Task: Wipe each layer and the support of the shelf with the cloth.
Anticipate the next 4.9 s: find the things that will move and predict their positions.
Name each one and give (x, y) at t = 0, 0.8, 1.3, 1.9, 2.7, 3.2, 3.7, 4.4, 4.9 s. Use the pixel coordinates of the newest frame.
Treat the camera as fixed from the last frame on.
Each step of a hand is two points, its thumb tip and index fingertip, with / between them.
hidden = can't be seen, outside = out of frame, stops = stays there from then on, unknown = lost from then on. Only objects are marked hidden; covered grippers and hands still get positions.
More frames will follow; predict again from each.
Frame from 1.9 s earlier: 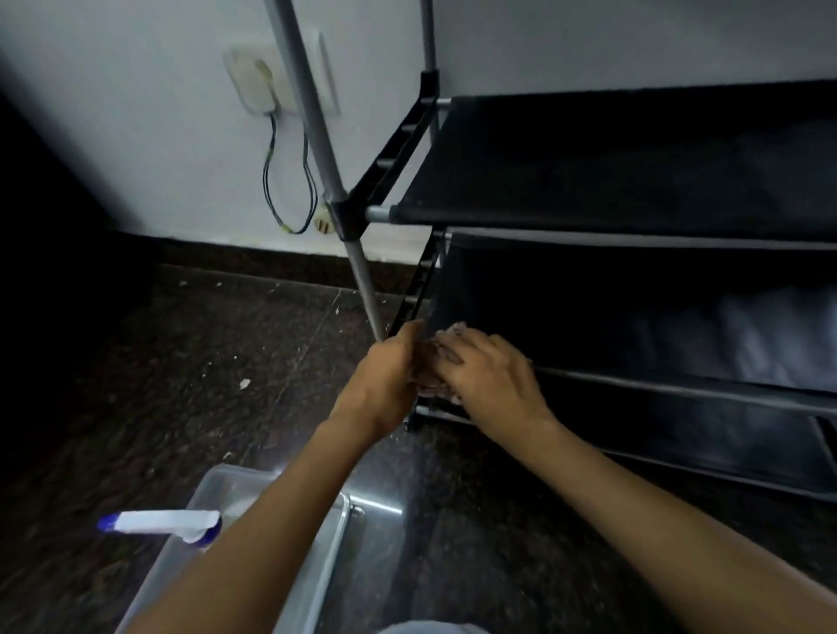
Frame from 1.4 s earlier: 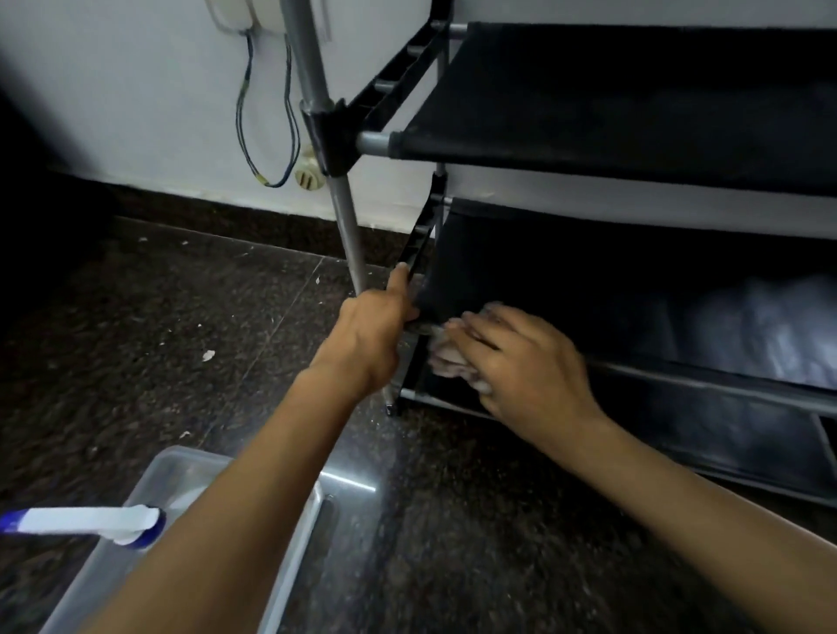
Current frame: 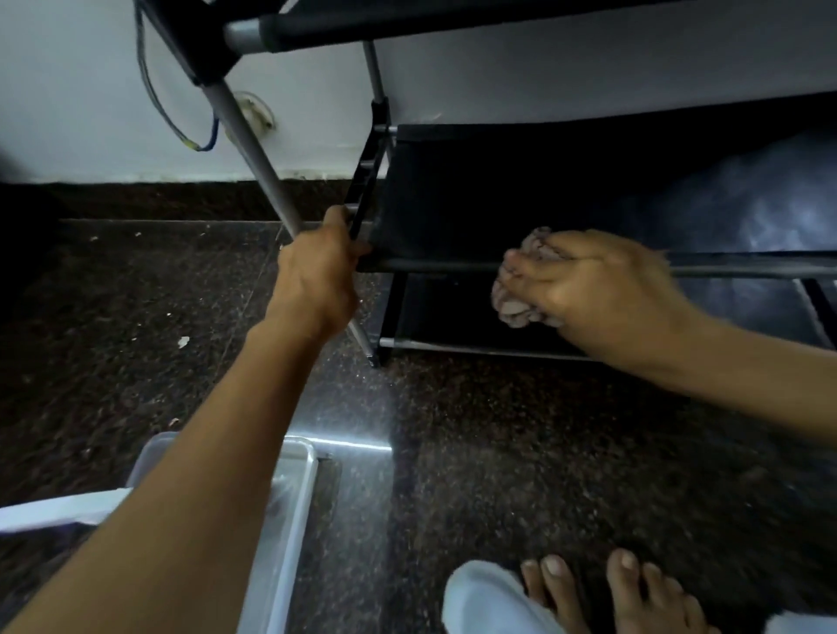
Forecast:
checkered cloth: (526, 281) (658, 284) (542, 241) outside outside (554, 265) outside (762, 257) outside
left hand: (337, 275)/(343, 224) (345, 281)/(351, 235) (394, 275)/(418, 218) (428, 260)/(446, 219) (417, 267)/(435, 229) (402, 280)/(411, 253) (606, 295)/(608, 217) (623, 258)/(618, 234) (643, 256)/(632, 235)
right hand: (540, 258)/(536, 285) (659, 314)/(635, 282) (528, 247)/(520, 213) (817, 281)/outside outside (553, 291)/(554, 229) outside (753, 270)/(797, 239) outside

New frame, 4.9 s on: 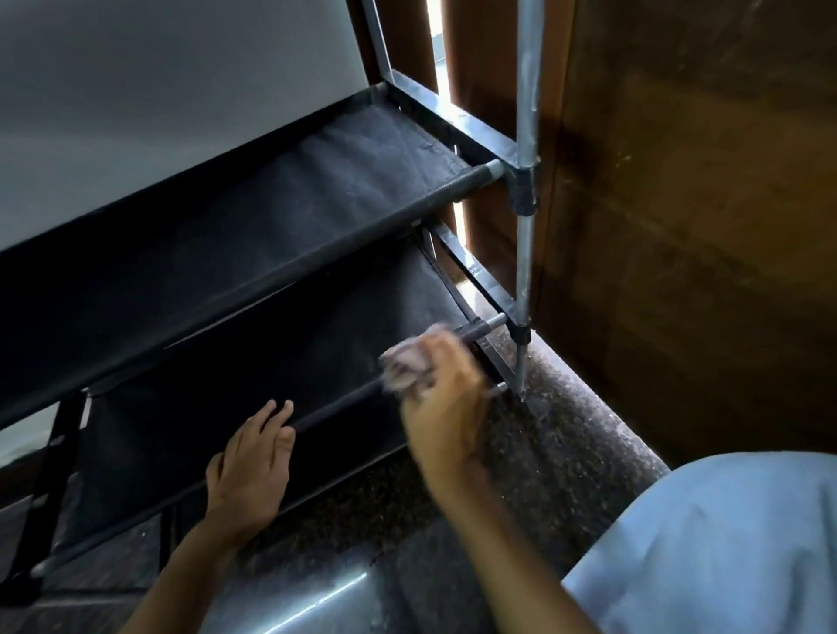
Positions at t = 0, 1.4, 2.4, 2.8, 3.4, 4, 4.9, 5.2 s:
checkered cloth: (411, 363) (345, 408) (262, 503) (167, 571) (256, 530) (279, 509) (229, 532) (198, 557)
left hand: (284, 423)/(288, 398) (286, 421)/(283, 397) (189, 627)/(156, 581) (176, 567)/(150, 547) (186, 598)/(154, 540) (161, 605)/(165, 532) (180, 593)/(166, 559) (177, 598)/(164, 560)
right hand: (404, 374)/(420, 335) (344, 407)/(350, 378) (275, 517)/(259, 474) (168, 563)/(166, 546) (253, 536)/(249, 511) (278, 516)/(272, 494) (228, 538)/(235, 524) (196, 557)/(197, 540)

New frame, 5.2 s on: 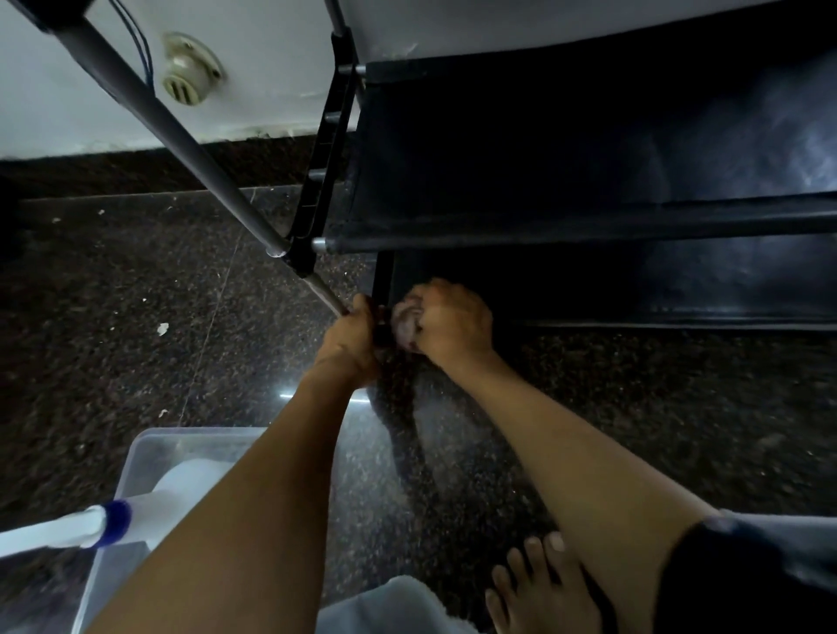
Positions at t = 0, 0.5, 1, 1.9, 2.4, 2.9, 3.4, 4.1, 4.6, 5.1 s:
checkered cloth: (409, 322) (492, 318) (479, 334) (514, 331) (613, 334) (522, 326) (768, 328) (769, 333) (653, 340) (685, 342)
left hand: (380, 347)/(372, 307) (379, 339)/(372, 308) (379, 350)/(376, 300) (457, 352)/(412, 301) (443, 360)/(411, 308) (454, 360)/(411, 308) (503, 327)/(416, 303) (597, 348)/(619, 297) (619, 356)/(618, 294) (604, 351)/(613, 295)
right hand: (411, 321)/(411, 306) (491, 319)/(498, 310) (484, 329)/(473, 301) (515, 341)/(514, 314) (609, 334)/(605, 314) (522, 324)/(522, 310) (770, 330)/(770, 301) (792, 332)/(793, 315) (647, 345)/(655, 332) (705, 345)/(731, 332)

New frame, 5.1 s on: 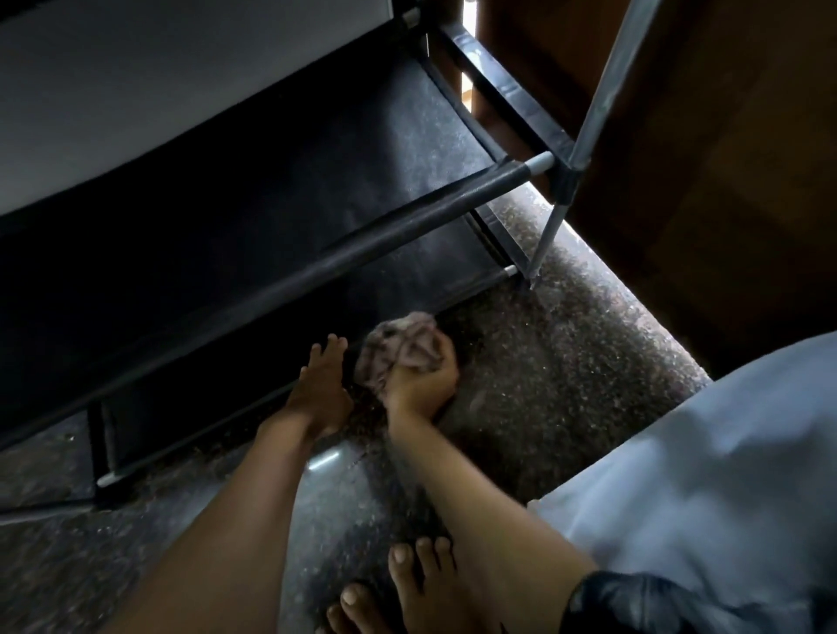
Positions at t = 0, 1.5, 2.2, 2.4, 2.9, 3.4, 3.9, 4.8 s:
checkered cloth: (398, 350) (372, 363) (369, 372) (363, 416) outside hidden hidden hidden
left hand: (346, 389)/(337, 334) (370, 392)/(345, 330) (346, 416)/(325, 357) (333, 487)/(312, 413) outside unknown
right hand: (412, 346)/(426, 325) (377, 363)/(375, 357) (368, 370)/(364, 374) (351, 410)/(356, 424) outside unknown

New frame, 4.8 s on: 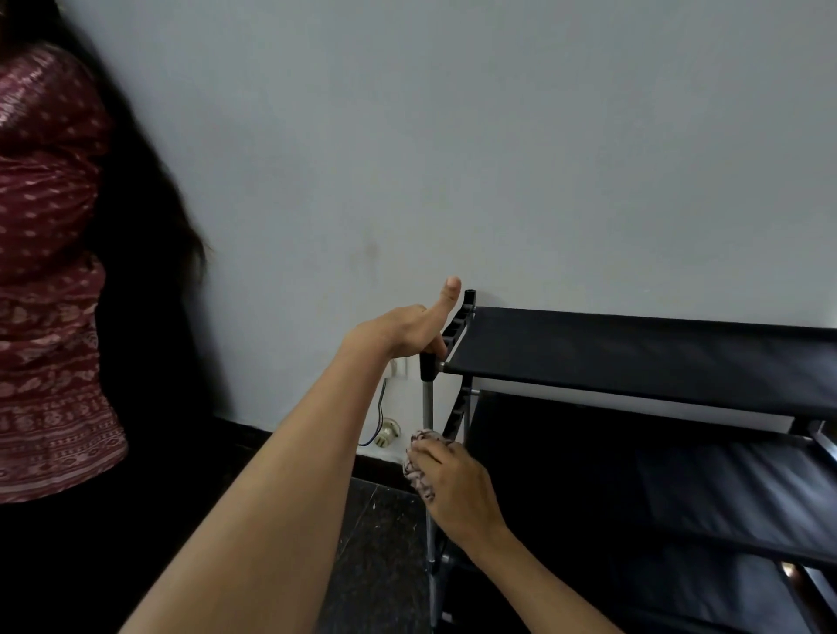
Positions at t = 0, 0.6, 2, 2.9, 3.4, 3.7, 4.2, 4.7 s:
checkered cloth: (424, 464) (428, 481) (431, 506) (432, 506) (456, 522) (452, 593) (430, 597) (429, 580)
left hand: (458, 273)/(451, 360) (450, 287)/(451, 363) (429, 443)/(439, 439) (425, 464)/(433, 452) (422, 479)/(420, 461) (402, 536)/(407, 519) (429, 517)/(440, 508) (428, 521)/(438, 516)
right hand: (415, 478)/(404, 441) (431, 491)/(409, 464) (433, 524)/(418, 506) (433, 507)/(423, 497) (458, 540)/(444, 513) (460, 602)/(438, 555) (428, 610)/(417, 594) (430, 578)/(421, 561)

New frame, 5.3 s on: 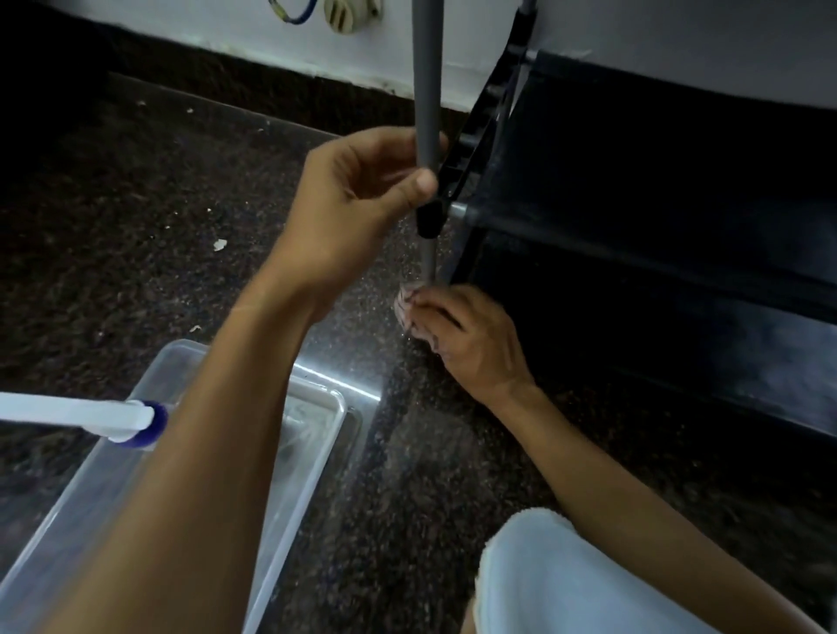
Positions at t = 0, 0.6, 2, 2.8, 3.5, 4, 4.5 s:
checkered cloth: (416, 312) (415, 340) (408, 350) (438, 303) hidden hidden hidden
left hand: (435, 182)/(445, 134) (427, 230)/(439, 248) (423, 239)/(434, 248) (422, 242)/(432, 231) unknown
right hand: (423, 314)/(408, 299) (425, 345)/(402, 327) (410, 348)/(417, 321) (436, 299)/(433, 272) unknown

